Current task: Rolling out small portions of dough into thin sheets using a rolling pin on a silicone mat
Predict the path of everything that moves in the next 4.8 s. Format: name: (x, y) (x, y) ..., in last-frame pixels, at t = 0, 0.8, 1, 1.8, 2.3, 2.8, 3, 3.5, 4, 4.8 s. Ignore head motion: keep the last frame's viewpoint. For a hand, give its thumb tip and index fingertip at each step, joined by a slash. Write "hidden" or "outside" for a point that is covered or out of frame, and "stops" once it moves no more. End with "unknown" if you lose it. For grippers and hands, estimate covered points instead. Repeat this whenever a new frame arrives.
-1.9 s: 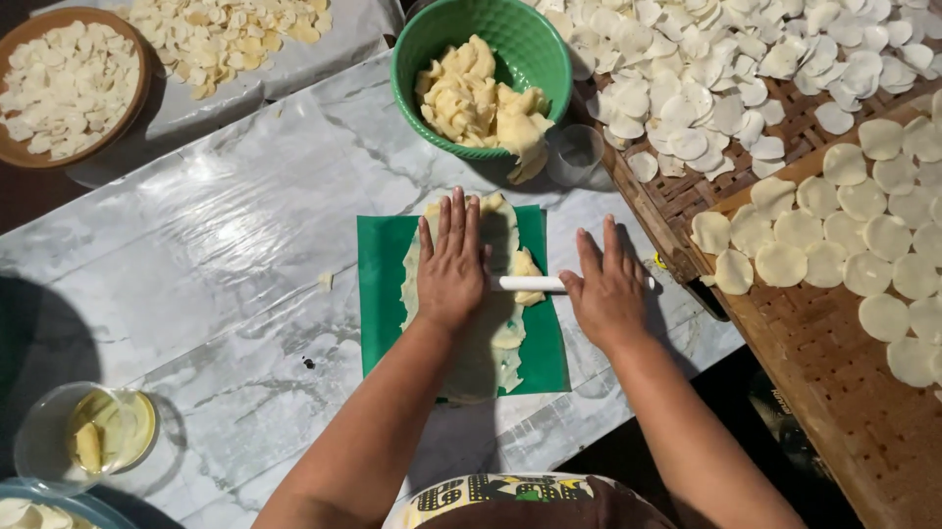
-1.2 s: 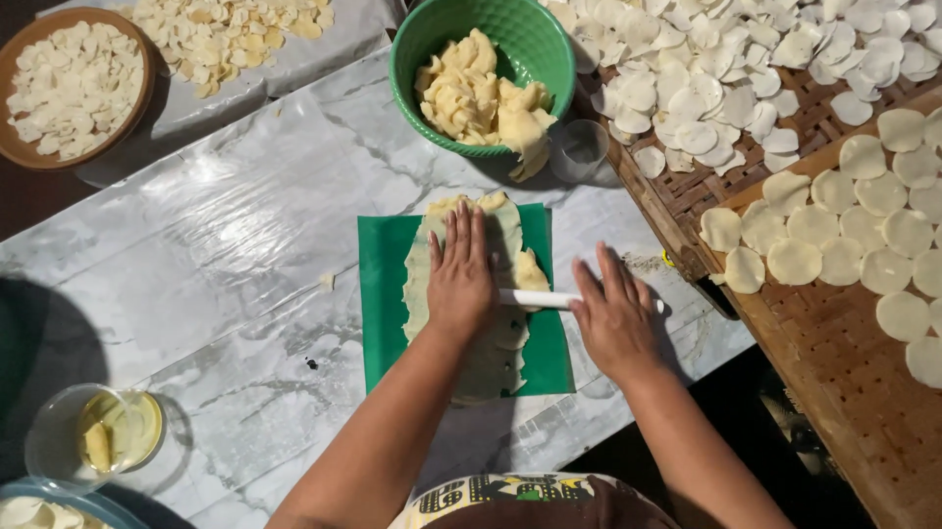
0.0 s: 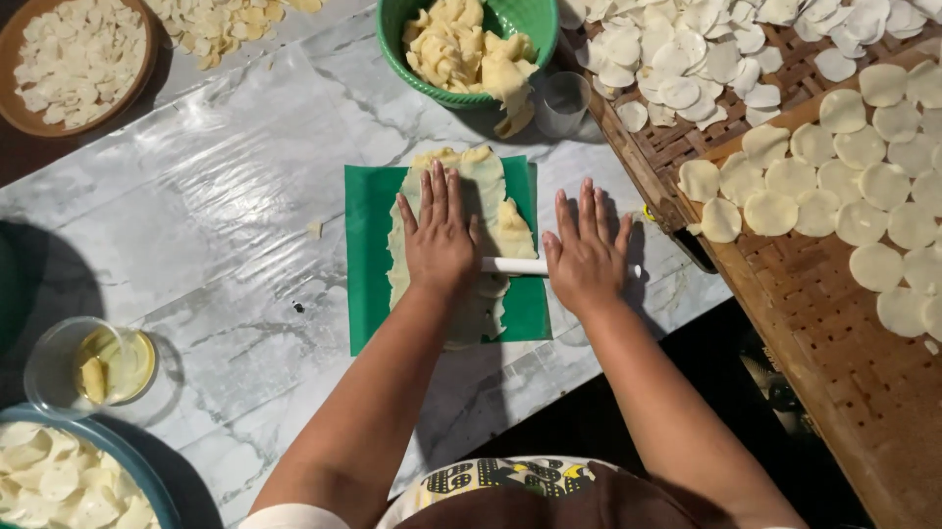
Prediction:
white rolling pin: (533, 266) (513, 235) (524, 228) (522, 244) (509, 232) (510, 255) (514, 256) (513, 282) (519, 288) (511, 264)
green silicone mat: (445, 256) (445, 256) (445, 256) (450, 276) (439, 261) (442, 267) (443, 262) (444, 268) stops
flattened dough sheet: (453, 250) (460, 264) (458, 261) (466, 271) (456, 260) (458, 261) (460, 256) (461, 263) stops
left hand: (474, 225)/(449, 178) (457, 222)/(454, 162) (466, 219)/(461, 164) (476, 191)/(445, 151) (474, 194)/(444, 152) (473, 221)/(449, 173) (471, 236)/(453, 182) (466, 250)/(446, 200) (460, 270)/(450, 213) (463, 237)/(442, 175)
right hand: (544, 240)/(561, 198) (557, 253)/(546, 227) (545, 239)/(532, 216) (548, 209)/(563, 223) (534, 209)/(554, 227) (546, 233)/(559, 199) (544, 241)/(559, 205) (544, 271)/(562, 228) (573, 304)/(558, 277) (553, 247)/(564, 219)

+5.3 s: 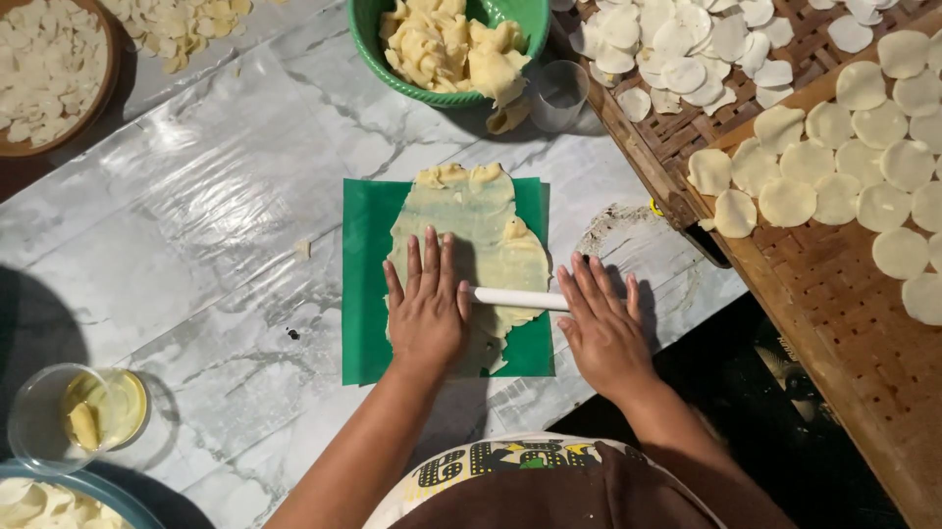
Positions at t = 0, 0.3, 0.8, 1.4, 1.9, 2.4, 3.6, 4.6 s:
white rolling pin: (521, 298) (517, 274) (525, 243) (522, 242) (520, 287) (518, 256) (526, 258) (516, 224)
green silicone mat: (446, 279) (446, 279) (446, 279) (449, 269) (444, 297) (454, 306) (452, 299) (452, 299)
flattened dough sheet: (468, 269) (467, 271) (470, 270) (471, 264) (467, 292) (475, 301) stops
left hand: (466, 282)/(446, 233) (466, 235)/(444, 189) (466, 214)/(447, 161) (468, 231)/(447, 179) (468, 262)/(449, 210) (383, 304)/(331, 276) (491, 227)/(470, 175) (489, 180)/(456, 129)
right hand: (557, 315)/(559, 266) (547, 269)/(565, 216) (564, 259)/(563, 232) (552, 258)/(568, 211) (553, 284)/(572, 239) (567, 271)/(556, 245) (568, 271)/(560, 239) (539, 219)/(564, 174)

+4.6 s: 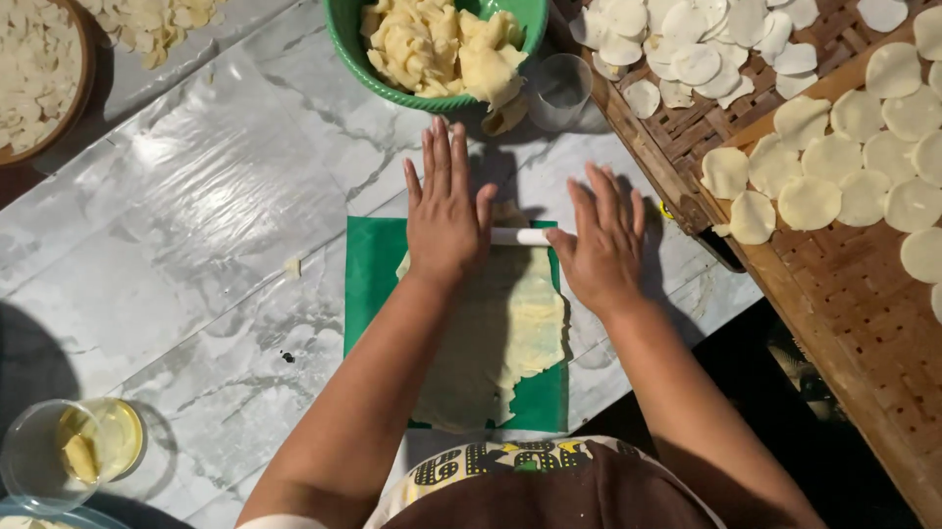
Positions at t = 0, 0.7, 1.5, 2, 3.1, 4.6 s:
white rolling pin: (524, 237) (531, 273) (534, 298) (533, 327) (531, 303) (539, 231)
green silicone mat: (455, 322) (467, 299) (468, 294) (468, 294) (464, 253) (467, 244)
flattened dough sheet: (480, 316) (493, 293) (492, 288) (491, 285) (489, 250) (490, 239)
left hand: (494, 192)/(458, 139) (499, 213)/(471, 152) (491, 237)/(463, 181) (498, 262)/(472, 205) (485, 260)/(455, 206) (508, 230)/(491, 178)
right hand: (548, 231)/(574, 182) (574, 281)/(578, 264) (574, 248)/(594, 203) (572, 284)/(594, 236) (569, 275)/(582, 229) (569, 239)/(582, 197)

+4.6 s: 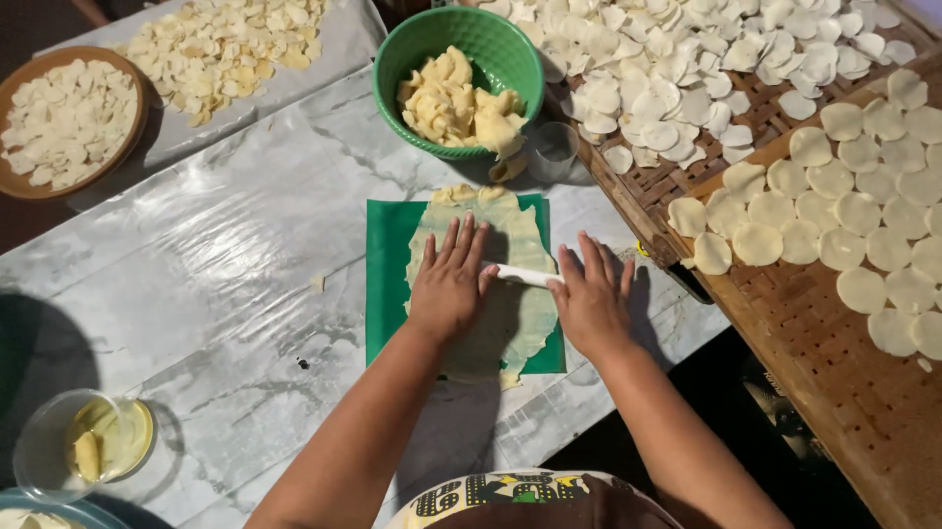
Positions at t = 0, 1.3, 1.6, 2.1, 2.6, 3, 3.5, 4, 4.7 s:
white rolling pin: (527, 276) (517, 289) (510, 285) (519, 284) (506, 331) (446, 281) (506, 358) (435, 289) (429, 291)
green silicone mat: (464, 285) (464, 285) (465, 294) (456, 295) (482, 301) (462, 297) (481, 302) stops
small dough lump: hidden (334, 265) (321, 261) (319, 287) (319, 287) (319, 287) (319, 287) (319, 287) (324, 305)
left hand: (499, 275)/(485, 231) (394, 294)/(378, 269) (398, 277)/(393, 262) (360, 281)/(334, 256) (407, 334)/(387, 297) (344, 315)/(299, 278) (404, 313)/(380, 275) (417, 313)/(362, 275) (381, 268)/(346, 229)
right hand: (553, 285)/(563, 250) (412, 291)/(406, 274) (529, 315)/(533, 282) (564, 314)/(570, 295) (549, 363)/(555, 350) (503, 304)/(487, 277) (546, 403)/(549, 386) (483, 313)/(472, 286) (468, 300)/(454, 269)

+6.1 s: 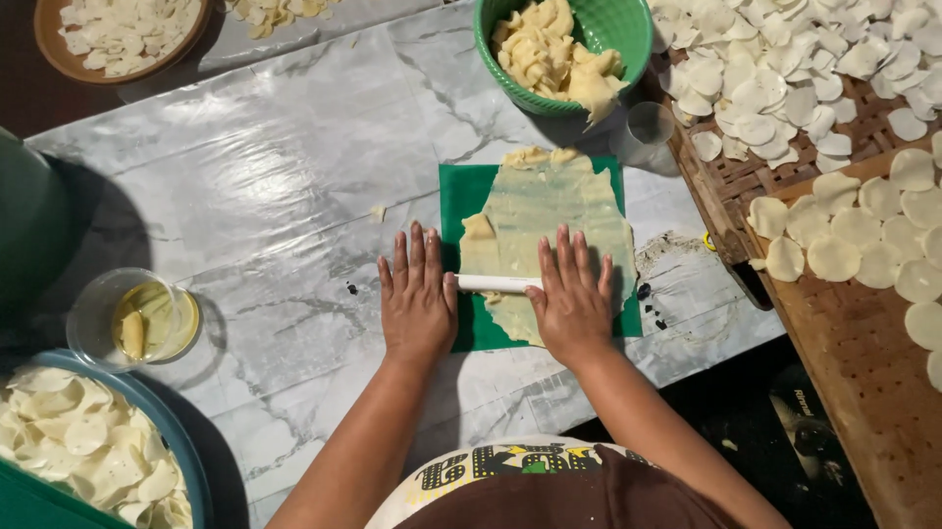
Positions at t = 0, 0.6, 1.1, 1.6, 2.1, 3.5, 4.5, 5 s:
white rolling pin: (500, 284) (501, 284) (503, 288) (501, 323) (511, 304) (510, 309) (484, 215) (475, 260)
left hand: (452, 276)/(433, 231) (455, 275)/(434, 232) (453, 241)/(438, 189) (456, 317)/(441, 270) (434, 300)/(457, 276) (433, 257)/(415, 215) (467, 162)/(441, 117) (449, 254)/(431, 207)
right hand: (528, 286)/(542, 240) (526, 293)/(541, 246) (549, 248)/(564, 218) (537, 323)/(553, 278) (567, 322)/(551, 297) (549, 326)/(549, 305) (511, 189)/(540, 147) (520, 281)/(516, 255)

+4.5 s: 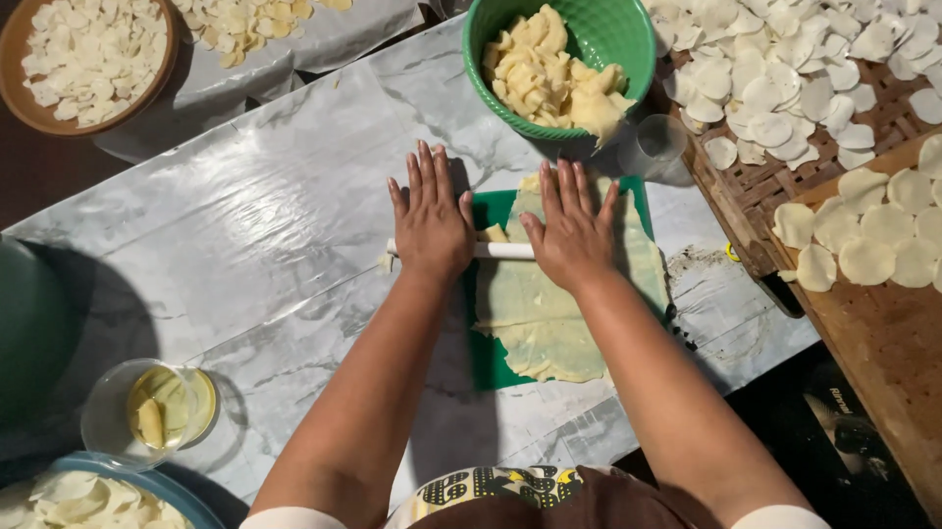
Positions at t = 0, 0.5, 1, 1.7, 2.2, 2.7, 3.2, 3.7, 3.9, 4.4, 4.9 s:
white rolling pin: (495, 250) (491, 298) (498, 235) (485, 265) (487, 261) (491, 225) (490, 237) (491, 249) (492, 222) (492, 198) (514, 284)
left hand: (471, 199)/(438, 156) (464, 296)/(440, 251) (470, 218)/(448, 172) (463, 242)/(436, 197) (457, 243)/(419, 196) (485, 343)/(448, 297) (480, 341)/(445, 296) (480, 345)/(443, 298) (479, 346)/(442, 300) (477, 343)/(442, 299) (440, 334)/(404, 294)
right hand: (519, 222)/(543, 174) (539, 313)/(531, 288) (535, 254)/(536, 207) (536, 273)/(525, 250) (508, 260)/(521, 210) (446, 213)/(454, 166) (449, 235)/(455, 185) (449, 259)/(462, 205) (452, 209)/(463, 162) (466, 198)/(487, 152) (580, 289)/(571, 277)

